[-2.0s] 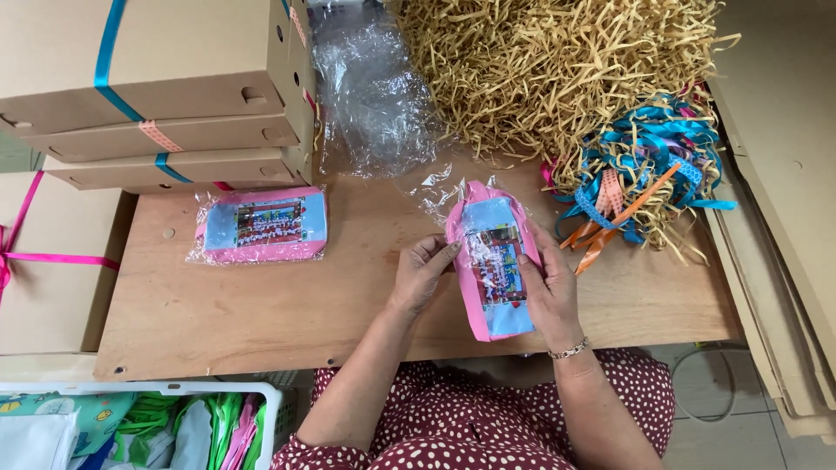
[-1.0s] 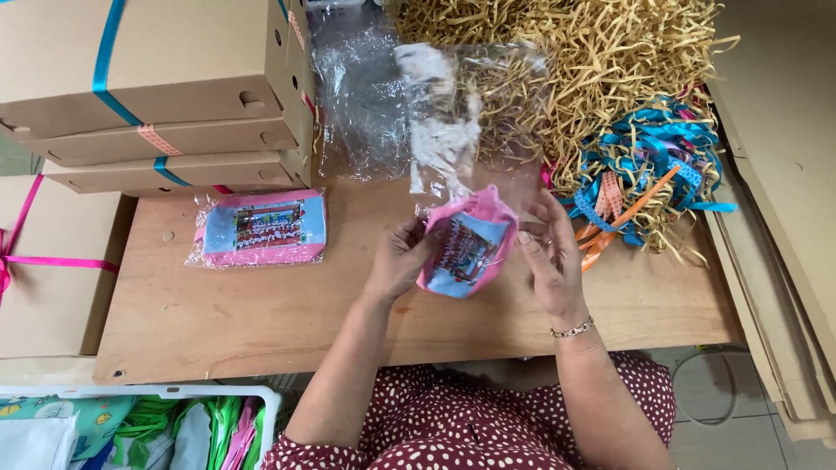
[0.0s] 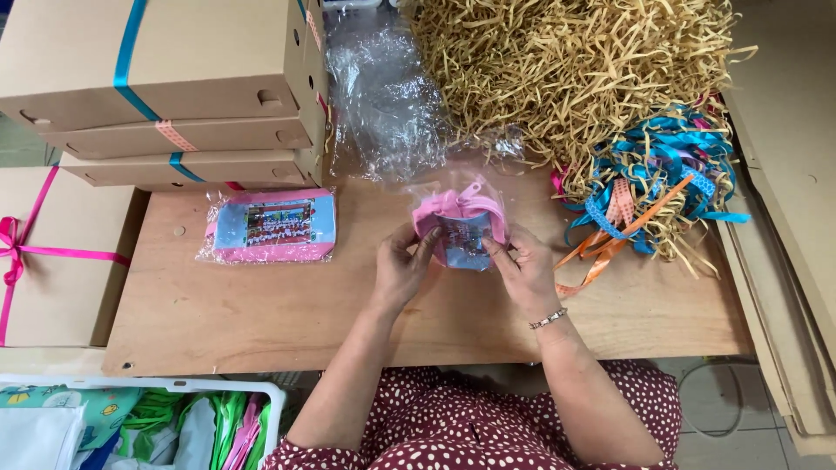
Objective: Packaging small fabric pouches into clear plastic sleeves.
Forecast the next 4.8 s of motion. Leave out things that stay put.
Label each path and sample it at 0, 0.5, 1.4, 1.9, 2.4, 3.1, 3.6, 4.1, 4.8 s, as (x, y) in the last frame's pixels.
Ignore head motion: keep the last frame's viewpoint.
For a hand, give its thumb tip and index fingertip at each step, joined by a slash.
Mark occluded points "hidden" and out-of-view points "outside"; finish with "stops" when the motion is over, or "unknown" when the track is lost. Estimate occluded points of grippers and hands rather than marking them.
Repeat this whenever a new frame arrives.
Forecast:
pink and blue pouch in clear plastic sleeve: (461, 230) (466, 217) (439, 266) (438, 263) (438, 262) (441, 261) (442, 261) (464, 269) (507, 282)
left hand: (439, 228)/(436, 239) (452, 258)/(435, 274) (489, 276)/(467, 237) (490, 270)/(463, 234) (490, 270)/(462, 231) (490, 268)/(462, 231) (490, 267)/(460, 232) (495, 260)/(485, 181) (521, 250)/(512, 232)
right hand: (479, 231)/(487, 245) (499, 244)/(498, 252) (498, 247)/(500, 249) (497, 253)/(502, 254) (500, 236)/(499, 247) (513, 247)/(510, 255) (500, 268)/(505, 271) (520, 259)/(528, 251) (544, 232)/(557, 221)

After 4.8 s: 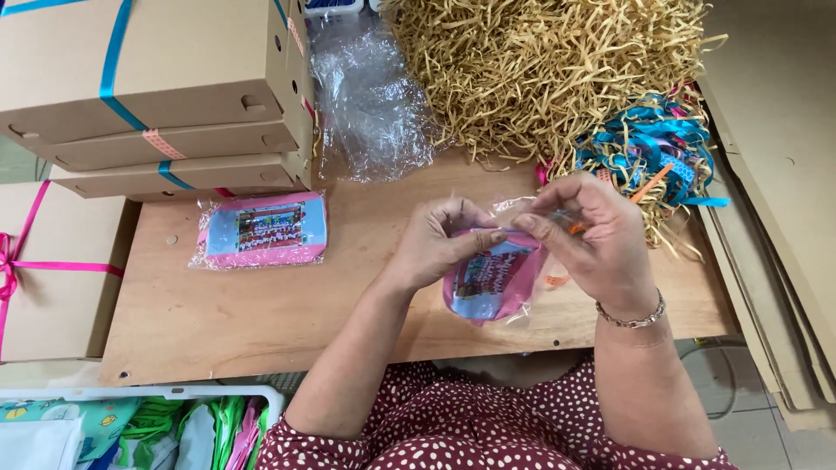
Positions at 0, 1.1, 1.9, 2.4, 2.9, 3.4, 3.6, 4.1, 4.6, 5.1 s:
pink and blue pouch in clear plastic sleeve: (492, 272) (489, 262) (488, 266) (492, 268) (483, 276) (471, 278) (467, 280) (472, 285) (461, 269) (468, 266)
left hand: (505, 240)/(496, 223) (486, 225)/(477, 204) (467, 196)/(475, 216) (480, 225)/(467, 227) (443, 203)/(444, 202) (423, 199)/(407, 184) (421, 198)/(411, 185) (450, 225)/(447, 222) (437, 211)/(426, 218) (427, 222)/(412, 218)
right hand: (524, 221)/(536, 210) (529, 208)/(523, 215) (539, 198)/(536, 210) (540, 201)/(533, 219) (537, 205)/(559, 194) (528, 220)/(517, 250) (491, 254)/(500, 252) (500, 230)/(498, 241) (498, 209)/(497, 199) (484, 209)/(506, 200)

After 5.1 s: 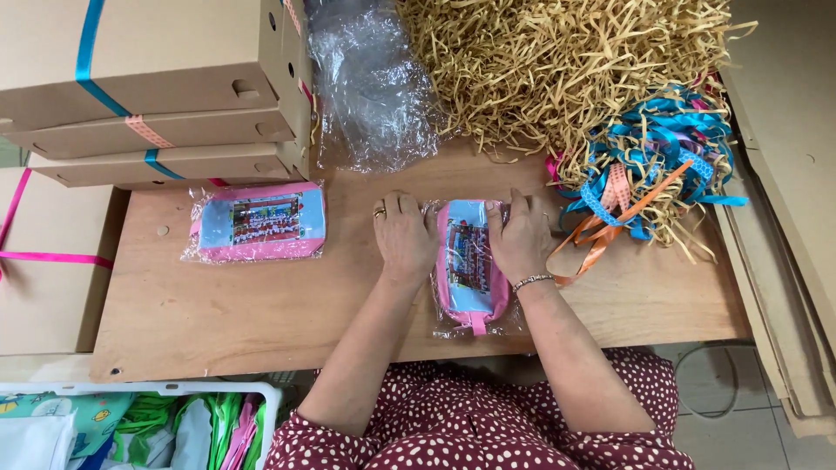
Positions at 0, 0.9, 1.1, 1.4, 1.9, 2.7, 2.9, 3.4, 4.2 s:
left hand: (430, 214)/(415, 210) (483, 234)/(477, 206) stops
right hand: (490, 203)/(513, 193) (455, 282)/(476, 233) (455, 282)/(476, 233) (456, 283)/(476, 233) stops

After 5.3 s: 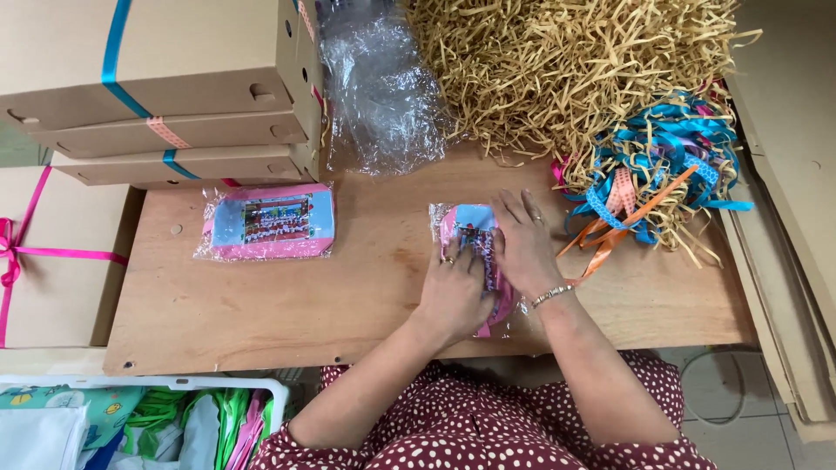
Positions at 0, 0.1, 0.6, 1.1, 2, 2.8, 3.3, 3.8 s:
pink and blue pouch in clear plastic sleeve: (475, 262) (475, 257) (433, 252) (434, 248) (432, 250) (271, 216) stops
left hand: (495, 296)/(482, 259) (504, 327)/(483, 270) (418, 263)/(421, 245) (448, 261)/(429, 226) (386, 264)/(362, 242) (212, 226)/(180, 216) (225, 220)/(206, 220) (223, 222)/(202, 224)
right hand: (494, 231)/(490, 199) (495, 226)/(490, 198) (492, 254)/(500, 232) (451, 254)/(474, 221) (491, 261)/(496, 249) (329, 232)/(334, 216) (325, 236)/(336, 207) (328, 232)/(340, 207)

